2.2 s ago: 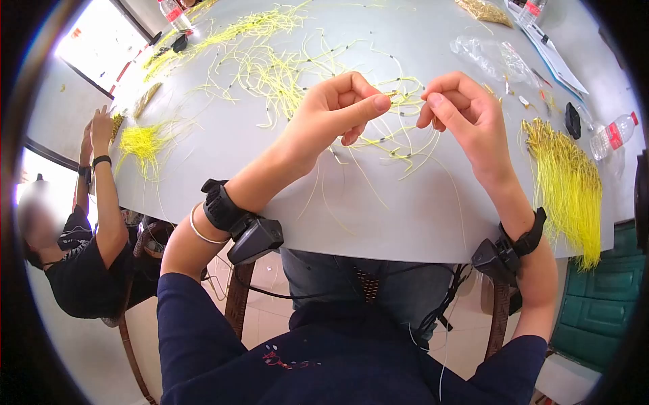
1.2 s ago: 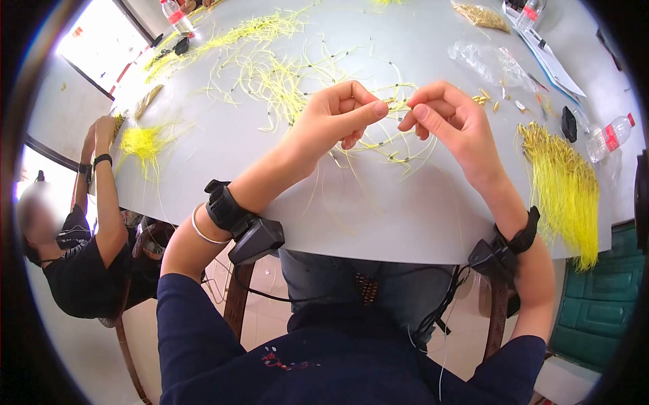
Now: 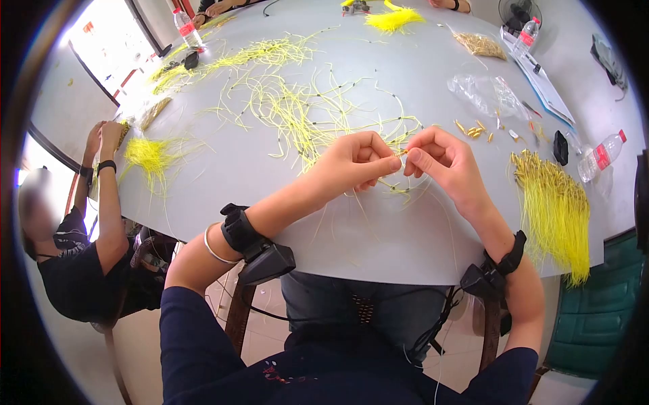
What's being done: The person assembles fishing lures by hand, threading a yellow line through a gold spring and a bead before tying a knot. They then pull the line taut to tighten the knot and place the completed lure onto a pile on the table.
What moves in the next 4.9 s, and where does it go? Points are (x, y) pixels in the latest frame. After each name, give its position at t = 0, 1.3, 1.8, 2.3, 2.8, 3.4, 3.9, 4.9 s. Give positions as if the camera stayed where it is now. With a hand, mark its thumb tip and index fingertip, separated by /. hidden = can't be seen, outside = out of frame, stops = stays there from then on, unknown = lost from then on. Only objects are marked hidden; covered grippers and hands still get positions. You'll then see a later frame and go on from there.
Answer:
gold spring: (401, 152) (394, 178) (398, 176) (401, 169) (400, 183) (395, 187) (390, 161) hidden
yellow line: (405, 153) (395, 164) (399, 161) (402, 157) (401, 169) (401, 168) (401, 141) (403, 161)
left hand: (402, 161)/(386, 166) (396, 158)/(389, 150) (394, 155)/(385, 132) (398, 159)/(393, 159) (401, 168)/(380, 181) (398, 172)/(369, 186) (384, 128)/(406, 123) (404, 172)/(404, 158)
right hand: (413, 152)/(410, 153) (402, 159)/(398, 164) (404, 160)/(406, 164) (408, 154)/(409, 160) (403, 173)/(413, 168) (407, 175)/(417, 173) (408, 162)/(414, 162) (413, 159)/(420, 158)

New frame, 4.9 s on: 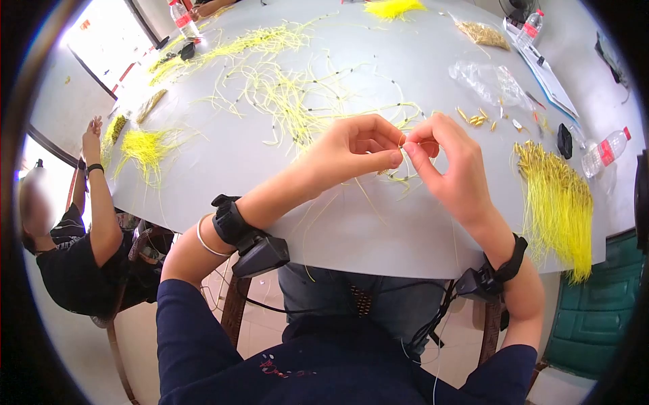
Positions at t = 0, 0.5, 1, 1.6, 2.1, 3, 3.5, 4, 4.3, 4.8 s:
gold spring: hidden hidden hidden (373, 165) (373, 168) hidden hidden hidden hidden (379, 177)
yellow line: (402, 147) (400, 146) (397, 153) (391, 151) (394, 146) (433, 125) (398, 161) (378, 165) (372, 158) (368, 146)
left hand: (403, 159)/(403, 145) (400, 154)/(398, 147) (395, 156)/(396, 153) (393, 156)/(380, 154) (395, 151)/(380, 150) (400, 156)/(405, 147) (398, 174)/(397, 166) (390, 180)/(378, 178) (389, 171)/(379, 168) (398, 163)/(374, 163)
right hand: (412, 145)/(419, 145) (407, 145)/(419, 143) (408, 145)/(415, 143) (402, 150)/(399, 147) (398, 155)/(400, 148) (497, 111)/(490, 117) (473, 101)/(447, 95) (403, 163)/(401, 160) (404, 160)/(402, 154) (421, 155)/(415, 160)

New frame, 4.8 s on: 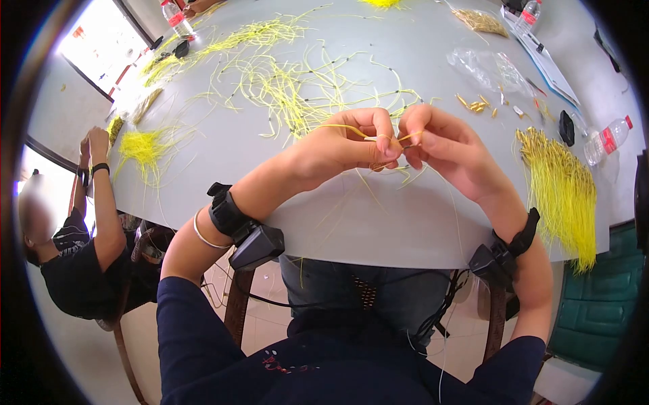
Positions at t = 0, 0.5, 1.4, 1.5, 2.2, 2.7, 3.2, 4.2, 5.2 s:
gold spring: (377, 165) (376, 165) hidden hidden hidden hidden hidden (405, 145) (410, 219)
yellow line: (365, 134) (419, 126) (431, 144) (450, 129) (438, 158) (429, 150) (446, 122) (414, 143) (418, 175)
left hand: (397, 151)/(373, 151) (401, 146)/(381, 142) (410, 153)/(389, 184) (402, 153)/(379, 182) (411, 199)/(409, 189) (416, 165)/(394, 193) (401, 140)/(401, 165) (397, 142)/(394, 139) (393, 234)/(422, 209)
right hand: (420, 141)/(414, 147) (485, 84)/(476, 89) (475, 92)/(463, 101) (508, 78)/(497, 80) (483, 89)/(472, 93) (475, 98)/(465, 99) (505, 75)/(497, 69) (423, 136)/(423, 132) (414, 132)/(406, 129)

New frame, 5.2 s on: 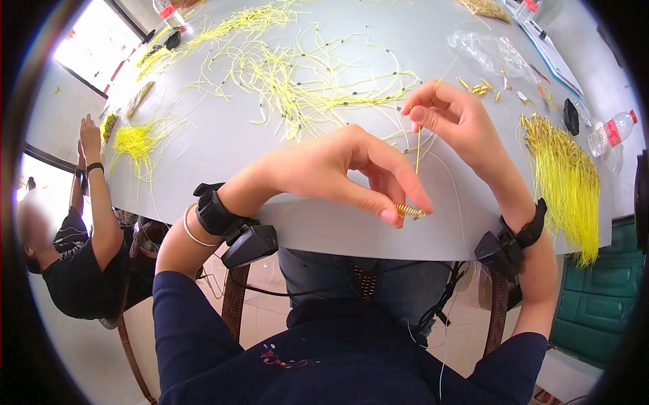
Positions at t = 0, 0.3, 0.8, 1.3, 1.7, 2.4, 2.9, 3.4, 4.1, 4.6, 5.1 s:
gold spring: (409, 211) (406, 127) (403, 117) (455, 74) (460, 92) (482, 93) (462, 114) (418, 144) (405, 112) (500, 58) hidden
yellow line: (418, 162) (401, 151) (399, 141) (427, 104) (428, 116) (437, 119) (448, 135) (407, 169) (398, 152) (449, 134) hidden
left hand: (391, 227)/(422, 199) (401, 138)/(390, 132) (397, 122)/(387, 130) (401, 132)/(395, 142) (397, 135)/(387, 140) (403, 145)/(394, 149) (402, 127)/(396, 120) (412, 163)/(408, 151) (411, 133)/(404, 142) (411, 176)/(404, 176) (407, 208)/(403, 207)
right hand: (413, 115)/(404, 112) (448, 68)/(441, 55) (414, 119)/(416, 108) (473, 64)/(463, 68) (470, 81)/(474, 92) (492, 79)/(503, 91) (468, 99)/(481, 107) (424, 130)/(437, 131) (415, 113)/(401, 113) (509, 58)/(489, 47) unknown

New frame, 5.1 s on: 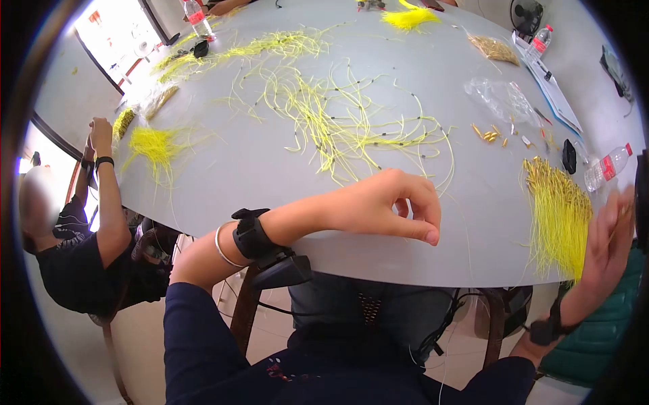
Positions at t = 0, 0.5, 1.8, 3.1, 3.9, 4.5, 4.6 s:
gold spring: hidden hidden hidden hidden hidden (464, 131) (442, 142)
left hand: (433, 241)/(429, 239) (436, 236)/(429, 235) (417, 153)/(408, 163) (418, 178)/(410, 180) (423, 182)/(415, 184) (423, 174)/(419, 174) (422, 164)/(420, 157)
right hand: (624, 211)/(620, 198) (568, 222)/(568, 222) (456, 139)/(451, 134) (486, 119)/(480, 112) (483, 132)/(481, 119) (469, 135)/(468, 125) (451, 142)/(452, 130)

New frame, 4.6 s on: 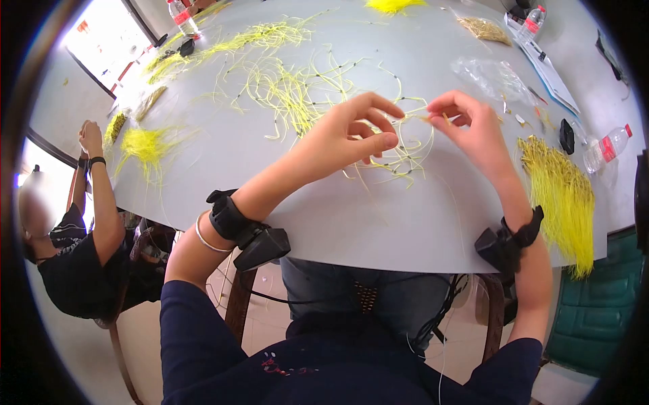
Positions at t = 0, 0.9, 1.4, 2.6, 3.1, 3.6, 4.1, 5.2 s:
gold spring: (426, 119) (393, 128) (395, 123) (403, 146) (396, 153) (403, 143) (403, 143) (408, 132)
yellow line: hidden (399, 166) (401, 146) (402, 145) (399, 139) (400, 127) (398, 133) (406, 121)
left hand: (400, 141)/(400, 135) (389, 113)/(389, 122) (391, 119)/(390, 119) (397, 146)/(397, 141) (388, 138)/(394, 133) (391, 128)/(390, 126) (391, 128)/(389, 108) (364, 98)/(394, 104)
right hand: (435, 119)/(435, 107) (392, 168)/(405, 171) (403, 143)/(424, 174) (398, 153)/(413, 184) (399, 150)/(410, 166) (409, 131)/(408, 134) (409, 134)/(409, 138) (413, 124)/(414, 124)

